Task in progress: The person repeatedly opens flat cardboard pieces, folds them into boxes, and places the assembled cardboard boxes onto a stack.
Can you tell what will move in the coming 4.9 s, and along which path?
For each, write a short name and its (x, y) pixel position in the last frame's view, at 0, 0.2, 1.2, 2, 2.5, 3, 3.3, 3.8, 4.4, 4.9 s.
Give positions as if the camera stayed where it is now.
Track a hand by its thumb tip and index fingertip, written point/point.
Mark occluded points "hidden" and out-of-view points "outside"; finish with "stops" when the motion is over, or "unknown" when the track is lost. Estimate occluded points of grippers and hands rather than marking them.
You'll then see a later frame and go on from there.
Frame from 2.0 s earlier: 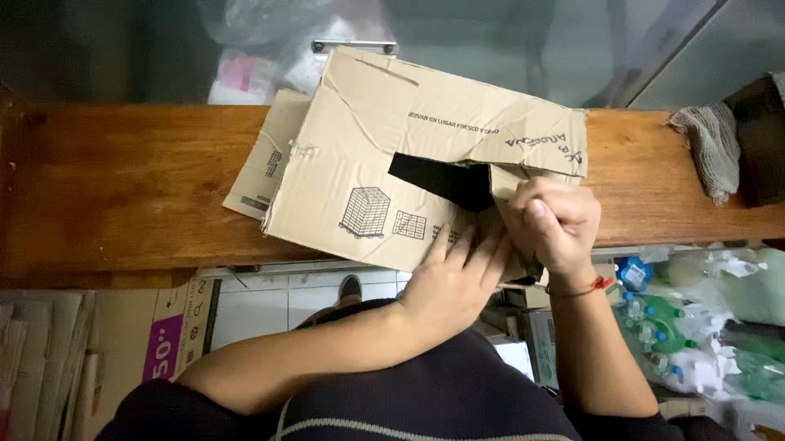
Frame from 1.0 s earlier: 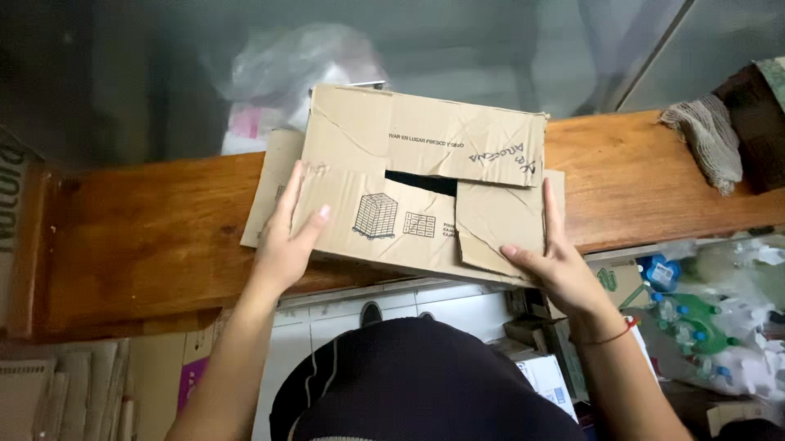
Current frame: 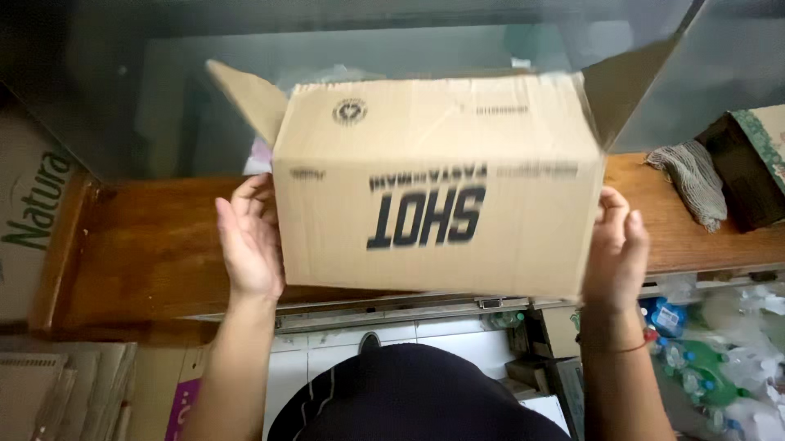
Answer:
brown SHOT cardboard box: (435, 190) (431, 201) (426, 212) (439, 212) (424, 204) (412, 198) (419, 190) (425, 189) (413, 211) (430, 212)
left hand: (217, 204)/(265, 176) (246, 224)/(269, 188) (286, 231)/(294, 200) (349, 258)/(372, 239) (433, 292)/(422, 218) (498, 243)/(487, 224) (519, 276)/(492, 254) (486, 246)/(467, 190) (299, 193)/(198, 160) (377, 234)/(365, 192)
right hand: (631, 214)/(591, 194) (581, 231)/(570, 182) (569, 251)/(578, 210) (525, 121)/(506, 123) (527, 82)/(502, 96) (500, 178)/(479, 205) (549, 162)/(540, 200) (477, 227)/(471, 207) (432, 241)/(423, 203) (503, 169)/(546, 105)

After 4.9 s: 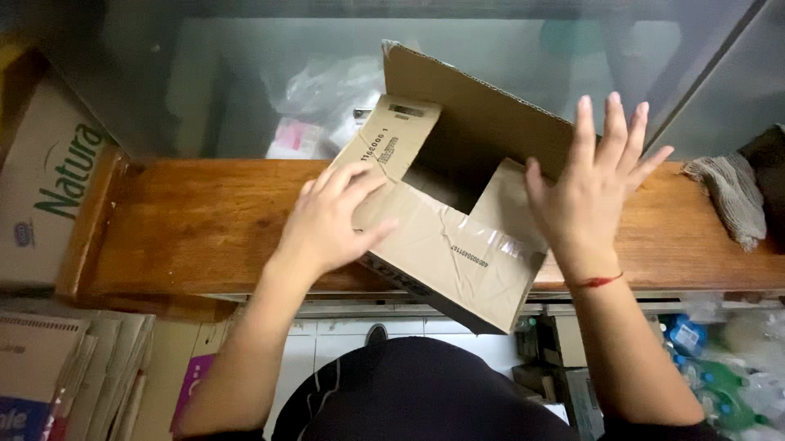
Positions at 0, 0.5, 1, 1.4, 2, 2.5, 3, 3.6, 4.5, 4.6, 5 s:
brown SHOT cardboard box: (451, 206) (441, 216) (450, 209) (460, 213) (449, 232) (445, 227) (503, 250) (662, 439) outside outside outside
left hand: (396, 224)/(386, 181) (458, 153)/(506, 114) (570, 165)/(622, 177) (566, 142)/(583, 152) (509, 229)/(516, 229) (414, 183)/(398, 130) (418, 203)/(409, 172) (653, 363)/(655, 315) (712, 404)/(690, 362) (694, 406)/(676, 363) (652, 402)/(646, 370)
right hand: (531, 167)/(584, 101) (549, 199)/(536, 184) (474, 194)/(491, 203) (512, 220)/(522, 234) (534, 213)/(541, 236) (488, 212)/(499, 166) (601, 300)/(629, 269) outside outside outside outside

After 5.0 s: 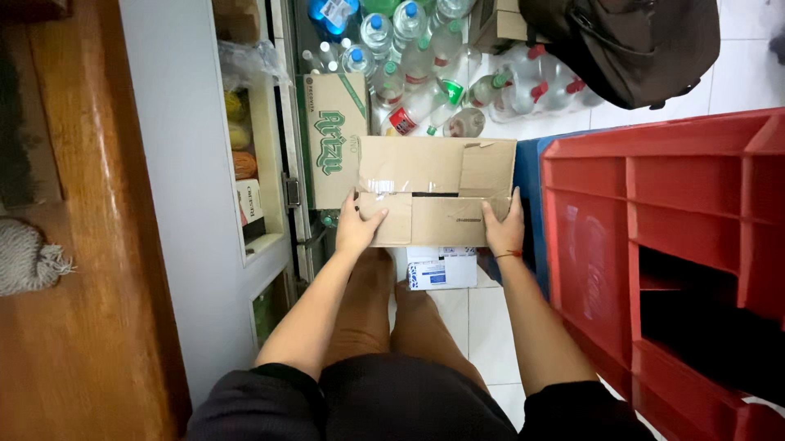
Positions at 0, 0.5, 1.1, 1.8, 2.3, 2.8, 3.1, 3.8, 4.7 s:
brown SHOT cardboard box: (435, 192) (418, 218) outside stops
left hand: (384, 210)/(352, 189) (381, 223)/(348, 199) (371, 245)/(336, 224) (295, 407)/(268, 388) outside outside outside outside outside
right hand: (485, 202)/(517, 184) (466, 218)/(500, 191) (463, 239)/(489, 204) (335, 339)/(318, 297) outside outside outside outside outside

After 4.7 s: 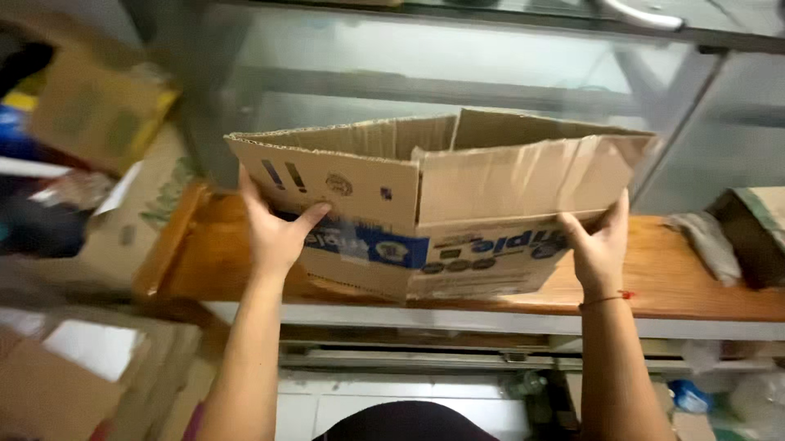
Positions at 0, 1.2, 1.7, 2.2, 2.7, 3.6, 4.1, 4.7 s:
cardboard box with blue Triple logo: (429, 208) (501, 219) (494, 224) (489, 242) (488, 245) (503, 238) (509, 240) (509, 249)
left hand: (330, 203)/(244, 156) (484, 265)/(503, 231) (449, 153)/(449, 165) (468, 155)/(453, 181) (482, 184)/(477, 175) (502, 274)/(483, 246) (496, 249)/(501, 250) (476, 251)/(482, 244)
right hand: (560, 213)/(606, 172) (580, 233)/(565, 239) (577, 234)/(572, 253) (555, 241)/(547, 248) (550, 265)/(564, 249) (520, 273)/(501, 262) (534, 256)/(561, 274) (561, 279)/(583, 259)

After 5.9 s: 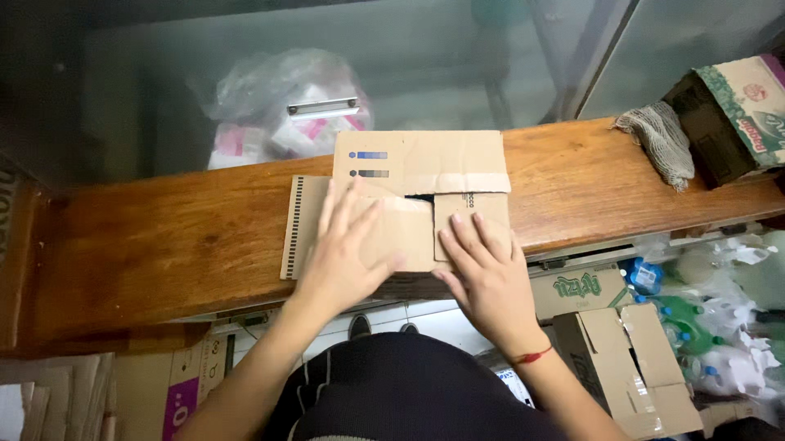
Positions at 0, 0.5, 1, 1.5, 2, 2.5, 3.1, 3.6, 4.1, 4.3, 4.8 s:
cardboard box with blue Triple logo: (420, 206) (413, 200) (420, 199) (408, 201) (414, 193) (386, 154) (376, 182) (376, 181) (372, 195) (372, 197) (384, 202)
left hand: (409, 257)/(380, 205) (456, 284)/(458, 245) (491, 288)/(494, 221) (453, 262)/(441, 238) (316, 206)/(321, 195) (169, 200)/(200, 197) (301, 262)/(281, 207) (323, 249)/(310, 194) (337, 197)/(293, 199) (328, 170)/(288, 189) (318, 175)/(329, 175)
right hand: (436, 272)/(438, 232) (476, 242)/(489, 200) (514, 219)/(506, 200) (469, 249)/(481, 205) (486, 207)/(494, 170) (556, 178)/(531, 143) (455, 231)/(453, 202) (351, 228)/(348, 175) (391, 248)/(388, 235) (399, 257)/(404, 243) (383, 231)/(377, 211)

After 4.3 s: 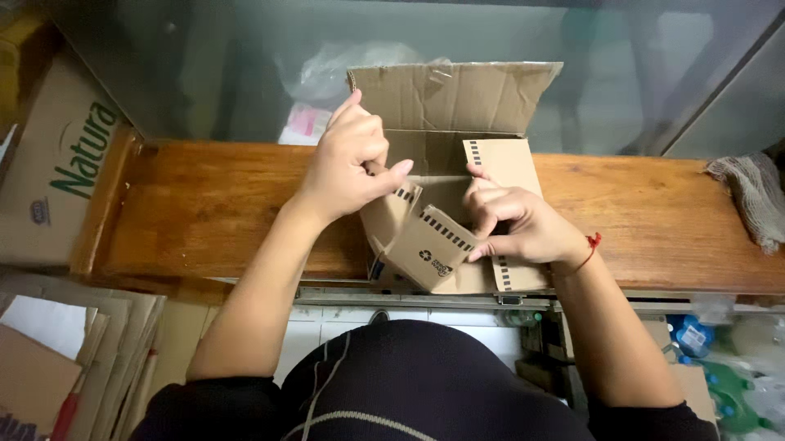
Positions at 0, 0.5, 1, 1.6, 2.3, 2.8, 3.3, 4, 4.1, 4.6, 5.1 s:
cardboard box with blue Triple logo: (451, 198) (458, 205) (460, 197) (449, 202) (454, 206) (465, 202) (561, 242) outside outside outside outside
left hand: (413, 165)/(369, 176) (395, 168)/(407, 169) (435, 167)/(447, 167) (412, 153)/(414, 168) (406, 155)/(442, 153) (422, 207)/(401, 156) (475, 194)/(479, 182) outside/(639, 412) outside/(612, 416) (552, 424)/(569, 398) (550, 412)/(566, 391)
right hand: (467, 264)/(475, 250) (452, 234)/(451, 213) (472, 125)/(456, 79) (402, 93)/(387, 82) (445, 181)/(426, 177) (546, 194)/(546, 162) (622, 286)/(630, 262) outside outside outside outside

